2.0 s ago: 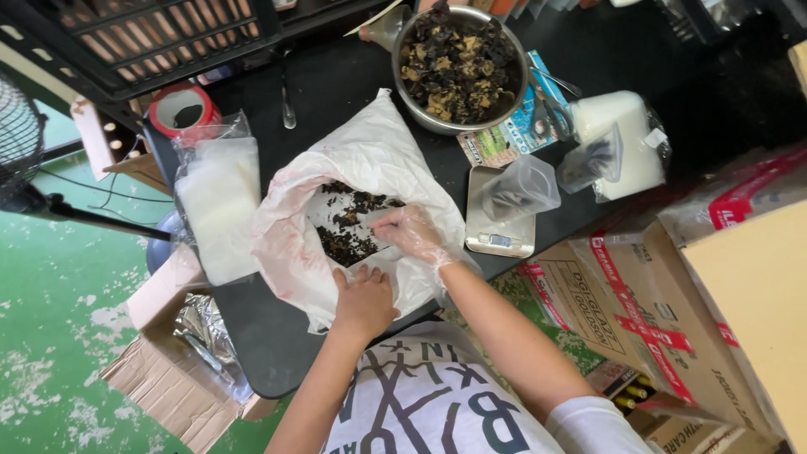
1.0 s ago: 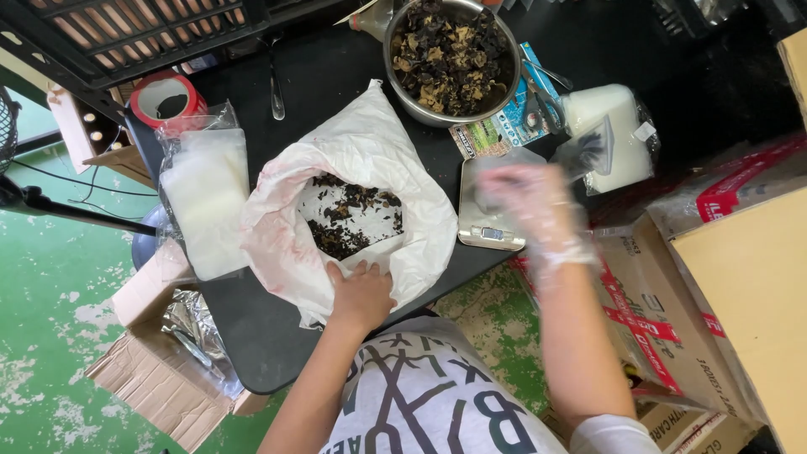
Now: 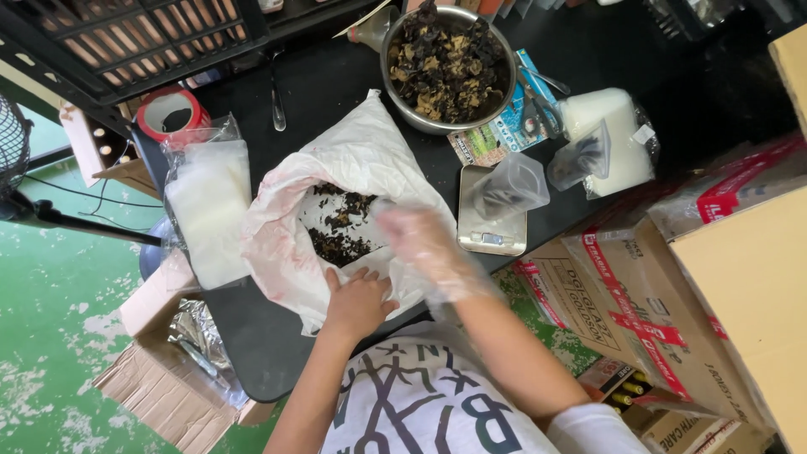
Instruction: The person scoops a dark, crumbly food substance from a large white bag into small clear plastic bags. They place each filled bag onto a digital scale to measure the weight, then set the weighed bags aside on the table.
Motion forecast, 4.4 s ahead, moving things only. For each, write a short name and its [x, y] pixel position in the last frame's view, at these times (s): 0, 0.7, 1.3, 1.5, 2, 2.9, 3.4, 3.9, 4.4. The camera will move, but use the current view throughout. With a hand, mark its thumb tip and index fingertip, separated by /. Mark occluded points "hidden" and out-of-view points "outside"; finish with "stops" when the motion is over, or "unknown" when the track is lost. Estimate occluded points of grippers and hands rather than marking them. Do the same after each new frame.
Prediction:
clear plastic pouch: [509, 188] [484, 250] [464, 253] [464, 253] [468, 256] [514, 221] [592, 145] stops
left hand: [392, 301]/[391, 284] [498, 227]/[502, 219] [463, 223]/[474, 235] [465, 222]/[474, 235] [474, 219]/[484, 233] [465, 181]/[480, 173] [464, 195]/[476, 192] [476, 244]/[472, 211] [228, 233]/[221, 228]
right hand: [377, 234]/[371, 228] [510, 229]/[515, 226] [481, 207]/[477, 212] [485, 210]/[481, 214] [508, 213]/[503, 210] [588, 206]/[578, 202] [614, 188]/[619, 186] [457, 230]/[437, 215] [333, 222]/[344, 226]

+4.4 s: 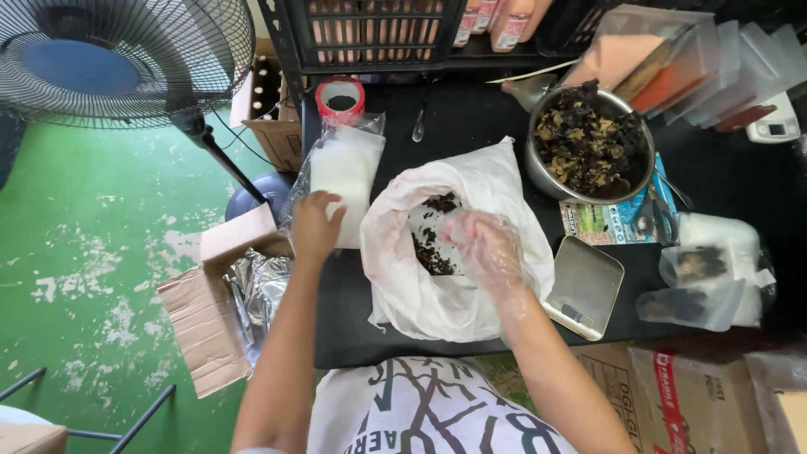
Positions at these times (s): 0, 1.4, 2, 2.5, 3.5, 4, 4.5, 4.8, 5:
clear plastic pouch: hidden [416, 178] [472, 168] [502, 192] [491, 187] [484, 180] [497, 188] [492, 191] [489, 193]
left hand: [348, 209]/[345, 203] [439, 206]/[439, 219] [478, 183]/[472, 189] [490, 199]/[481, 169] [443, 173]/[436, 166] [445, 171]/[438, 164] [445, 173]/[455, 171] [439, 170]/[448, 186] [436, 169]/[450, 185]
right hand: [463, 236]/[472, 242] [439, 213]/[443, 214] [480, 194]/[482, 190] [522, 215]/[507, 211] [507, 222]/[512, 210] [549, 203]/[524, 199] [542, 222]/[526, 204] [532, 229]/[524, 199] [532, 230]/[524, 199]

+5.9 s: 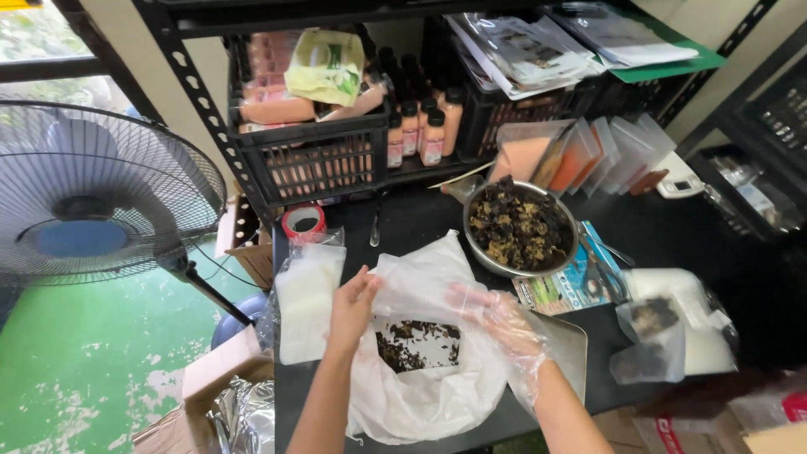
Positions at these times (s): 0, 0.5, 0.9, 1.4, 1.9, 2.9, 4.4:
clear plastic pouch: [416, 290] [418, 283] [474, 242] [467, 222] [527, 244] [529, 283] [533, 430]
dried black fungus piece: hidden hidden hidden [514, 243] [592, 215] [543, 266] [541, 402]
left hand: [379, 280]/[385, 287] [460, 335]/[480, 277] [479, 250]/[477, 221] [483, 235]/[450, 196] [540, 274]/[518, 205] [533, 315]/[527, 242] [522, 382]/[561, 379]
right hand: [466, 300]/[454, 286] [458, 309]/[455, 290] [555, 246]/[550, 236] [521, 240]/[520, 236] [611, 212]/[606, 206] [558, 278]/[549, 256] [562, 375]/[559, 393]

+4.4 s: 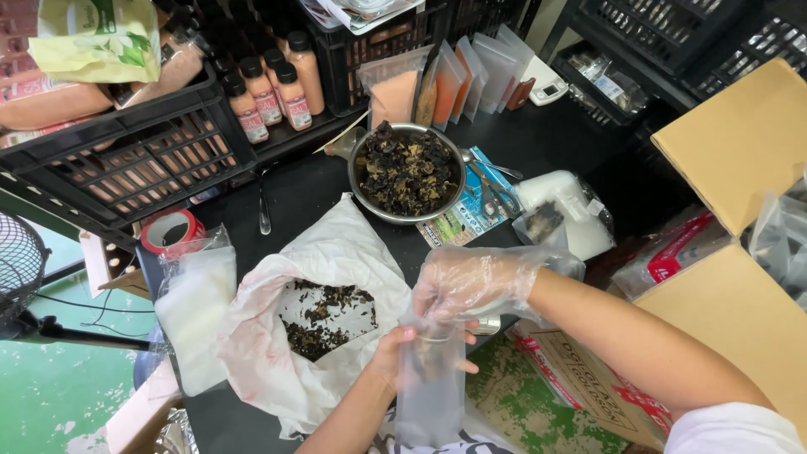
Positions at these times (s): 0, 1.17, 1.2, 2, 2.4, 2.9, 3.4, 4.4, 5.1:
clear plastic pouch: [430, 378] [400, 266] [400, 266] [392, 274] [382, 265] [278, 280] [249, 286] [300, 296] [317, 292]
dried black fungus piece: [426, 353] [380, 266] [380, 266] [370, 265] [358, 260] [256, 294] [229, 305] [270, 294] [290, 287]
left hand: [417, 333]/[454, 315] [376, 258]/[367, 234] [380, 260]/[370, 233] [387, 275]/[371, 242] [372, 266]/[361, 249] [267, 292]/[249, 283] [235, 303]/[222, 289] [286, 301]/[272, 271] [306, 294]/[294, 269]
right hand: [441, 320]/[441, 338] [446, 333]/[403, 253] [444, 330]/[403, 252] [424, 293]/[399, 267] [421, 277]/[396, 249] [342, 306]/[333, 295] [316, 293]/[320, 281] [331, 286]/[320, 280] [345, 284]/[339, 278]

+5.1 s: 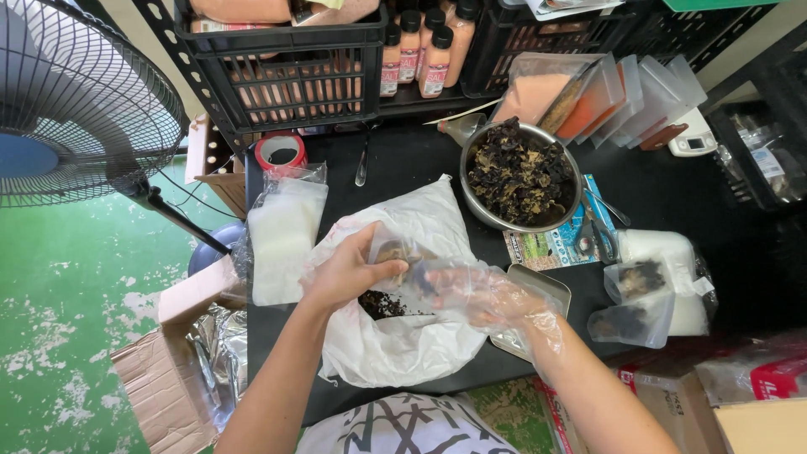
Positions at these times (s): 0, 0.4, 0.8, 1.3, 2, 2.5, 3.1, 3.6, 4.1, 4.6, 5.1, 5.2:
clear plastic pouch: [416, 271] [413, 271] [427, 276] [417, 275] [424, 275] [423, 266] [373, 221] [392, 216] [398, 215] [424, 212] [409, 193] [422, 193]
dried black fungus piece: [393, 256] [390, 255] [403, 259] [396, 255] hidden hidden [355, 206] [380, 192] [388, 193] [412, 196] [390, 173] [404, 173]
left hand: [407, 269]/[401, 240] [409, 264]/[399, 233] [422, 268]/[405, 230] [415, 269]/[415, 238] [418, 262]/[415, 253] [412, 259]/[409, 230] [390, 223]/[387, 208] [421, 234]/[423, 209] [406, 215]/[404, 196] [444, 193]/[402, 200] [416, 172]/[388, 175] [428, 178]/[402, 179]
right hand: [448, 275]/[441, 266] [451, 277]/[446, 269] [452, 278]/[450, 271] [449, 282]/[450, 275] [450, 282]/[454, 277] [447, 278]/[452, 266] [439, 286]/[430, 261] [429, 307]/[409, 249] [454, 252]/[421, 225] [478, 239]/[438, 245] [529, 215]/[533, 209] [516, 214]/[530, 205]

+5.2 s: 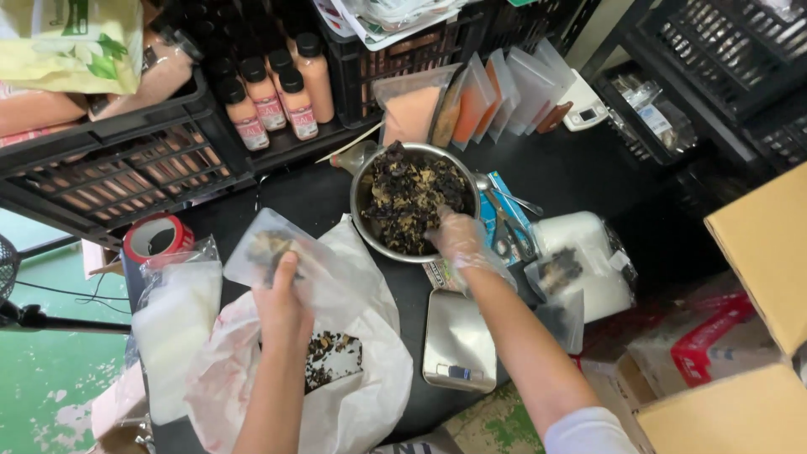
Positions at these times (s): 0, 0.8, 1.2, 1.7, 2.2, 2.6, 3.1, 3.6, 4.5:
clear plastic pouch: [295, 265] [301, 249] [305, 263] [311, 281] [314, 284] [306, 295] [307, 298] [304, 287] [480, 342]
dried black fungus piece: [269, 250] [277, 233] [274, 247] [275, 264] [279, 270] [272, 275] [283, 271] [277, 263] hidden
dried black fungus piece: hidden [432, 238] [376, 289] [351, 291] [349, 309] [342, 323] [343, 320] hidden hidden
left hand: [292, 251]/[273, 252] [297, 235]/[300, 235] [291, 251]/[295, 244] [296, 270]/[294, 256] [303, 284]/[290, 256] [302, 284]/[292, 260] [309, 283]/[296, 257] [337, 288]/[327, 273] [360, 326]/[364, 302]
right hand: [424, 240]/[437, 227] [448, 246]/[441, 226] [371, 309]/[388, 287] [365, 326]/[375, 311] [373, 333]/[380, 310] [377, 354]/[381, 327] [341, 347]/[349, 310] [330, 355]/[320, 339] [494, 359]/[489, 366]

